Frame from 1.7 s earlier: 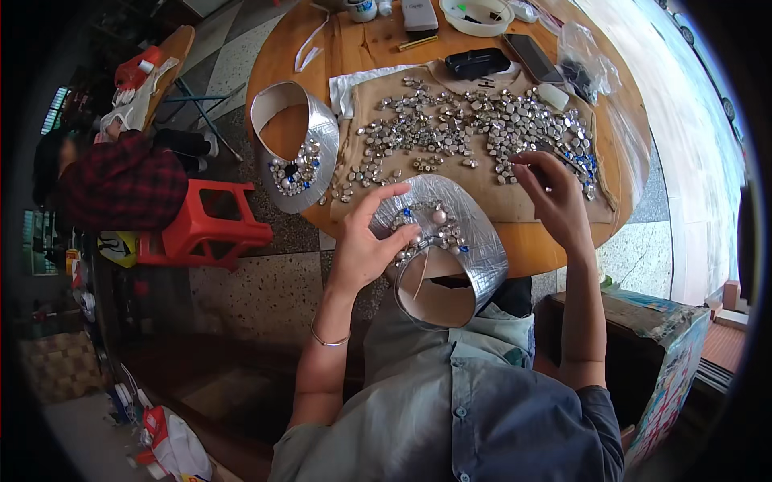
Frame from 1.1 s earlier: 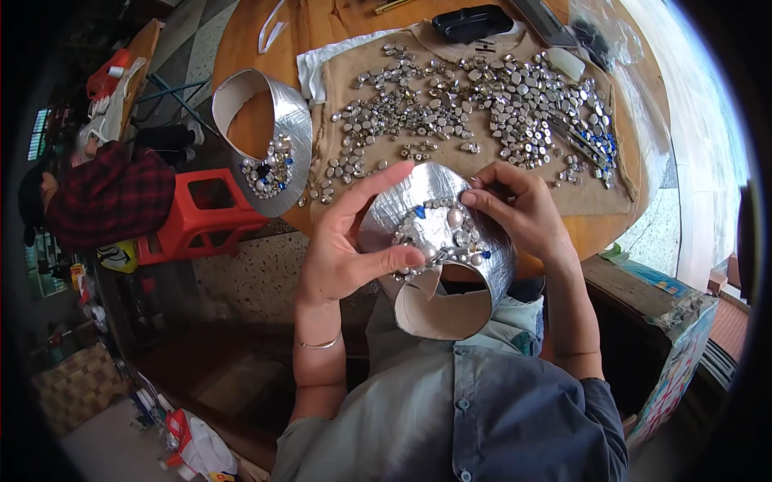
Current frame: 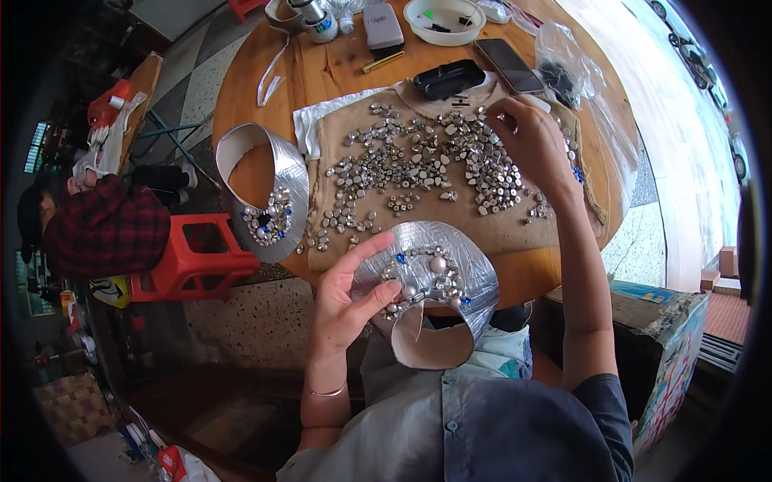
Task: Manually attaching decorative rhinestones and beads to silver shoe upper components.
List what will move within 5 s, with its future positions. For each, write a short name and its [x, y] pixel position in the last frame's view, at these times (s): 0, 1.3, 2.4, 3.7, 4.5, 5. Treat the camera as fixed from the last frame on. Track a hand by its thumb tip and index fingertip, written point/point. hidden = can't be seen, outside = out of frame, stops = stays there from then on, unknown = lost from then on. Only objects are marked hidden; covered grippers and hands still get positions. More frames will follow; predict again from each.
silver beaded shoe upper: [429, 287] [441, 285] [447, 306] [453, 290] [463, 295] [451, 295]
sewing needle with thread: hidden hidden hidden [422, 285] [450, 315] [465, 332]
left hand: [398, 281]/[389, 235] [396, 268]/[405, 247] [425, 280]/[424, 261] [398, 281]/[410, 276] [432, 306]/[428, 283] [421, 302]/[411, 272]
right hand: [497, 118]/[499, 115] [473, 148]/[472, 136] [445, 272]/[442, 262] [449, 302]/[439, 286] [452, 308]/[450, 289] [485, 344]/[481, 345]

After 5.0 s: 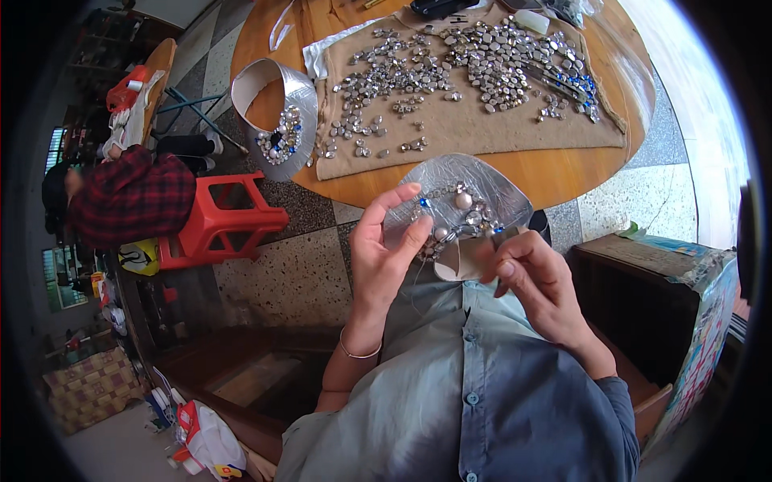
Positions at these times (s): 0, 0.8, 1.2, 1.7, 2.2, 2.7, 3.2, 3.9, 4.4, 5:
silver beaded shoe upper: [463, 214] [468, 216] [470, 217] [498, 216] [342, 200] [455, 306] [470, 282] [306, 225] [320, 314] [412, 274]
sewing needle with thread: [478, 251] [454, 244] [455, 246] hidden hidden hidden hidden hidden hidden hidden
right hand: [502, 265]/[497, 268] [469, 256]/[469, 255] [469, 257]/[471, 257] [474, 252]/[479, 245] [556, 332]/[567, 277] [424, 186]/[388, 156] [466, 171]/[418, 135] [741, 205]/[736, 198] unknown

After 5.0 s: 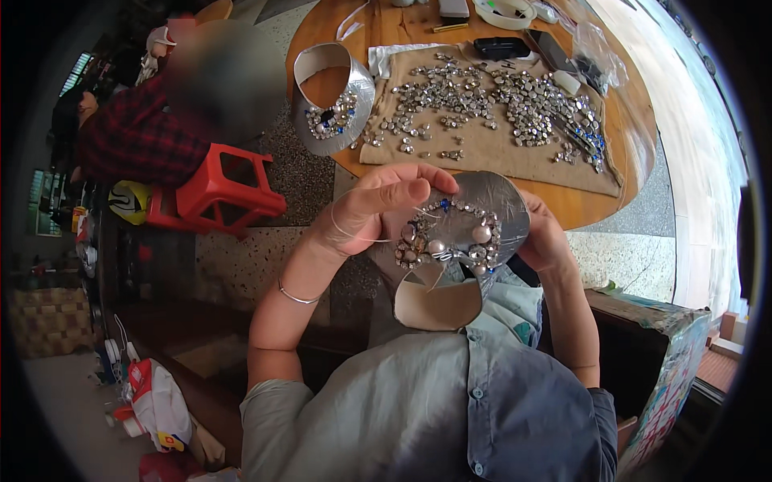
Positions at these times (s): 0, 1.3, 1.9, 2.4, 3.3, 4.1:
silver beaded shoe upper: [452, 243] [457, 236] [474, 219] [524, 241] [529, 254] [523, 247]
metal-backed rhinestone: hidden [445, 223] [418, 203] [491, 232] [504, 247] [506, 221]
sewing needle with thread: hidden [613, 198] [589, 223] hidden hidden hidden
left hand: [414, 169]/[453, 187] [441, 223]/[456, 197] [407, 217]/[417, 153] [485, 253]/[500, 185] [502, 258]/[526, 210] [500, 244]/[518, 191]
right hand: [505, 199]/[489, 199] [628, 203]/[622, 197] [602, 221]/[593, 226] [559, 179]/[550, 168] [536, 257]/[517, 210] [538, 226]/[508, 209]

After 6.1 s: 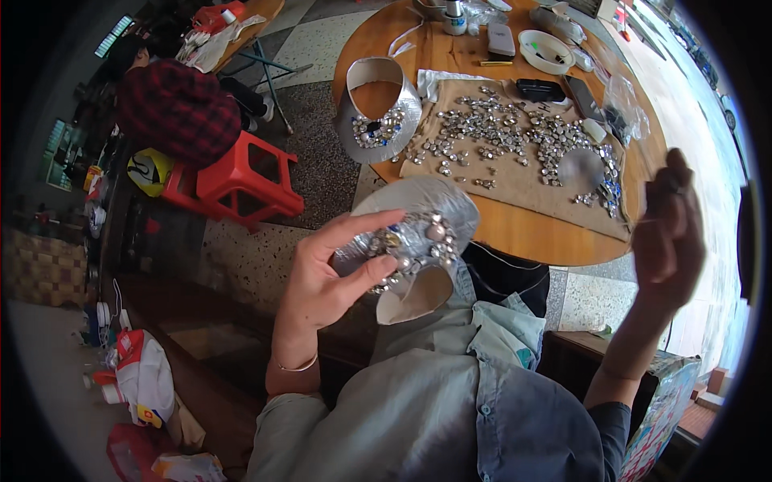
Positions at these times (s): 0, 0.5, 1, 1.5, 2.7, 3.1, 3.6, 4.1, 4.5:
silver beaded shoe upper: [413, 243] [253, 222] [356, 180] [473, 180] [485, 187] [497, 183] [504, 192] [511, 194] [511, 197]
metal-backed rhinestone: [392, 239] [414, 218] [434, 199] [454, 181] [494, 210] [503, 219] [510, 228] [515, 231] [516, 237]
sewing needle with thread: hidden hidden hidden [478, 197] [497, 218] [506, 230] [512, 239] [514, 242] [516, 248]
left hand: [395, 266]/[400, 219] [243, 216]/[235, 195] [288, 184]/[290, 157] [446, 194]/[443, 149] [486, 228]/[471, 175] [499, 232]/[488, 182] [503, 240]/[493, 190] [510, 245]/[498, 193] [510, 250]/[495, 198]

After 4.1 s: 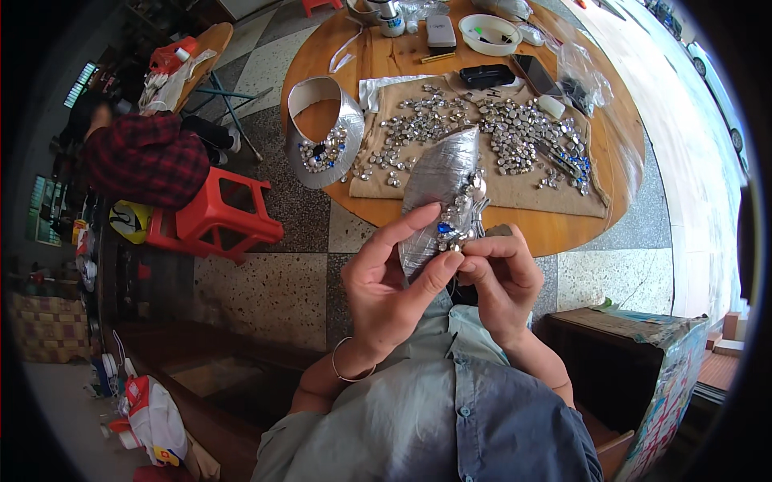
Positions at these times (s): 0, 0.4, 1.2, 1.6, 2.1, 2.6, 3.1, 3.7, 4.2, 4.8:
silver beaded shoe upper: [443, 205] [444, 207] [454, 201] [449, 202] [463, 201] [469, 197] [480, 190] [486, 191] [491, 191] [456, 188]
metal-backed rhinestone: [454, 242] [456, 248] [481, 242] [487, 243] [497, 241] [508, 236] hidden hidden hidden [456, 205]
sewing needle with thread: [462, 251] [466, 256] hidden hidden hidden hidden hidden hidden hidden [465, 217]
left hand: [450, 258]/[429, 206] [452, 263]/[428, 211] [473, 258]/[458, 221] [482, 256]/[467, 220] [494, 255]/[483, 213] [504, 252]/[499, 203] [508, 229]/[503, 186] [506, 233]/[504, 196] [504, 237]/[494, 195] [443, 209]/[433, 171]
right hand: [463, 257]/[469, 248] [466, 260]/[471, 254] [484, 255]/[484, 242] [492, 252]/[492, 240] [501, 247]/[501, 240] [517, 247]/[518, 233] [518, 234]/[510, 221] [516, 239]/[512, 230] [511, 242]/[513, 229] [486, 242]/[483, 222]

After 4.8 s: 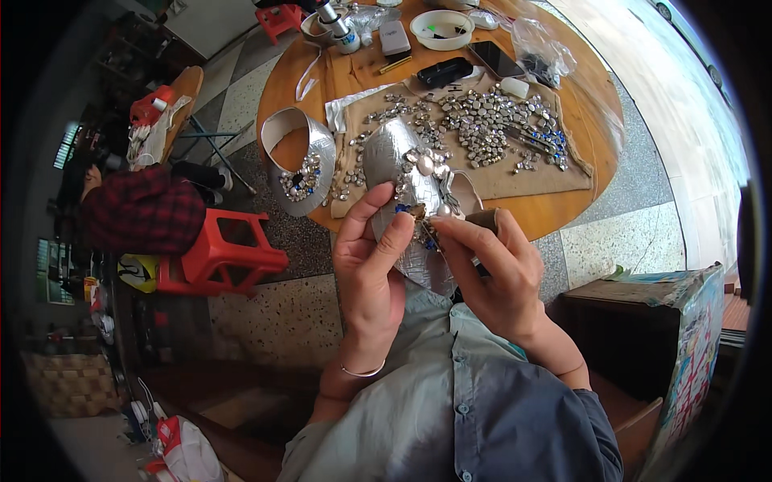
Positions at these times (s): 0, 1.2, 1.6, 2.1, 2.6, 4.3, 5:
silver beaded shoe upper: [415, 195] [431, 187] [426, 190] [442, 198] [444, 192] [381, 226] [239, 248]
metal-backed rhinestone: [417, 212] [444, 225] [454, 235] [449, 228] [453, 228] [356, 208] [212, 232]
sewing needle with thread: [429, 222] [450, 235] [460, 243] [457, 251] [455, 248] [651, 117] hidden
left hand: [404, 218]/[390, 184] [428, 235]/[407, 203] [438, 245]/[413, 207] [434, 235]/[416, 195] [432, 231]/[417, 191] [339, 208]/[330, 172] [204, 235]/[207, 220]
right hand: [457, 241]/[447, 223] [458, 245]/[463, 238] [463, 252]/[468, 239] [462, 261]/[479, 254] [457, 259]/[474, 260] [681, 119]/[678, 118] unknown

